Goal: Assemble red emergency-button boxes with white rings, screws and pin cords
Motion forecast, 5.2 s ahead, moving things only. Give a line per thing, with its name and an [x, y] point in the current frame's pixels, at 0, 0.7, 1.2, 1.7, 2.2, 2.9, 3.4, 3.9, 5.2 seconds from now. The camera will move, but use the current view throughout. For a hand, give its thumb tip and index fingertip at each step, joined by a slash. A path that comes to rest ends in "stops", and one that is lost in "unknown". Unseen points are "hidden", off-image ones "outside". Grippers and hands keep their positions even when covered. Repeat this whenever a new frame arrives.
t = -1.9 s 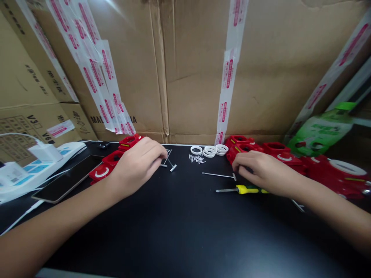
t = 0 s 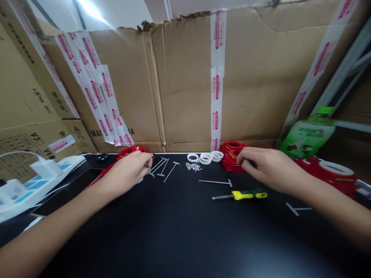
red box cover with round hole: [235, 158] [241, 158] [240, 154] [205, 183] [198, 208] [189, 200] [187, 199] [186, 199] [207, 239]
red box base with black switch: [234, 168] [240, 168] [238, 164] [209, 193] [202, 222] [192, 216] [191, 216] [191, 216] [185, 181]
white plastic ring: hidden hidden hidden hidden hidden hidden hidden [216, 154] [214, 173]
yellow and green screwdriver: [244, 195] [244, 195] [244, 195] [244, 195] [247, 194] [253, 192] [245, 178] [245, 183] [245, 183]
metal T-shaped pin: [214, 182] [214, 182] [214, 182] [214, 182] [214, 182] [218, 175] [223, 169] [220, 170] [220, 170]
left hand: [147, 167]/[148, 170] [134, 153]/[130, 157] [141, 157]/[138, 162] [169, 202]/[171, 165] [180, 245]/[195, 193] [178, 218]/[184, 186] [178, 215]/[184, 189] [179, 221]/[186, 192] [192, 253]/[203, 221]
right hand: [242, 161]/[242, 167] [243, 168]/[243, 159] [245, 163]/[246, 158] [223, 191]/[224, 185] [216, 230]/[204, 194] [230, 184]/[226, 179] [233, 176]/[230, 170] [215, 159]/[212, 153] [221, 177]/[221, 181]

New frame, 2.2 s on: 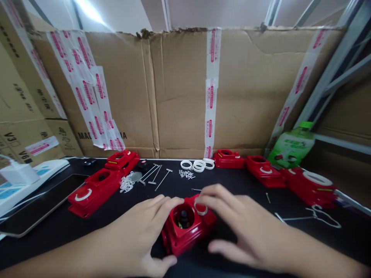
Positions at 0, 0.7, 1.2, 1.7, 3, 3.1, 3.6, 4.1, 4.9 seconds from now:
red box cover with round hole: [190, 221] [180, 213] [176, 211] [170, 210] [196, 261] [208, 272] [190, 257] [185, 222] [188, 236]
red box base with black switch: [194, 237] [183, 230] [182, 230] [182, 229] [178, 189] stops
white plastic ring: hidden hidden hidden [209, 162] [206, 182] [206, 187] [205, 190] [204, 186] [194, 229]
yellow and green screwdriver: [238, 204] [245, 202] [237, 188] [237, 193] stops
metal T-shaped pin: [200, 190] [211, 184] [215, 178] stops
left hand: [170, 263]/[187, 203] [169, 231]/[177, 196] [169, 228]/[176, 199] [169, 235]/[178, 202] [182, 273]/[194, 235] [184, 272]/[198, 247] [181, 273]/[184, 233] [185, 257]/[181, 209] [184, 263]/[187, 213]
right hand: [208, 245]/[197, 205] [222, 193]/[218, 187] [225, 185]/[222, 178] [208, 166]/[205, 160] [214, 186]/[214, 191] [213, 191]/[212, 197] [212, 195]/[209, 196] [210, 194]/[201, 191] [194, 250]/[185, 222]

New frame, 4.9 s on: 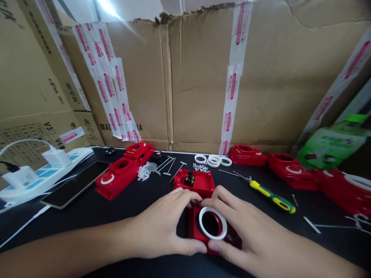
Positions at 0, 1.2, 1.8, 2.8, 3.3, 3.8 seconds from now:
white plastic ring: [213, 223] [203, 215] stops
left hand: [202, 254]/[204, 206] [203, 241]/[198, 208] [204, 255]/[200, 209] [205, 251]/[201, 211] stops
right hand: [213, 243]/[203, 215] [212, 228]/[214, 227] [211, 229]/[215, 232] [213, 230]/[217, 233] [209, 229]/[216, 233] [211, 231]/[214, 231]

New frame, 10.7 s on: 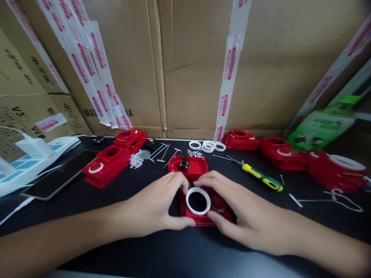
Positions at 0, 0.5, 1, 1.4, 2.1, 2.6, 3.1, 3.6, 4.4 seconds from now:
right hand: [210, 214]/[196, 192] [209, 215]/[196, 193] [209, 216]/[196, 193] [209, 215]/[195, 192] [210, 216]/[196, 192] [210, 218]/[195, 198] stops

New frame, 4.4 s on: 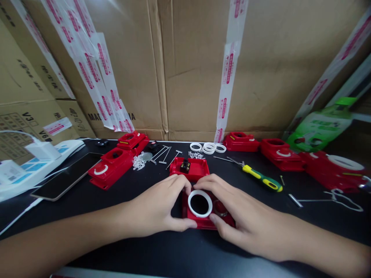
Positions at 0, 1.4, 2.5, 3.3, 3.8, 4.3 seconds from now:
red box cover with round hole: [208, 211] [208, 212] [210, 215] [211, 220] [212, 219] [212, 215]
white plastic ring: [200, 204] [200, 204] [201, 208] [203, 213] [203, 210] [203, 210]
left hand: [196, 226]/[191, 199] [196, 226]/[191, 200] [196, 233]/[190, 205] [203, 245]/[193, 206] [202, 239]/[193, 203] [205, 243]/[192, 204]
right hand: [211, 217]/[196, 199] [211, 217]/[196, 197] [211, 224]/[195, 199] [210, 230]/[195, 195] [212, 229]/[196, 196] [205, 226]/[201, 199]

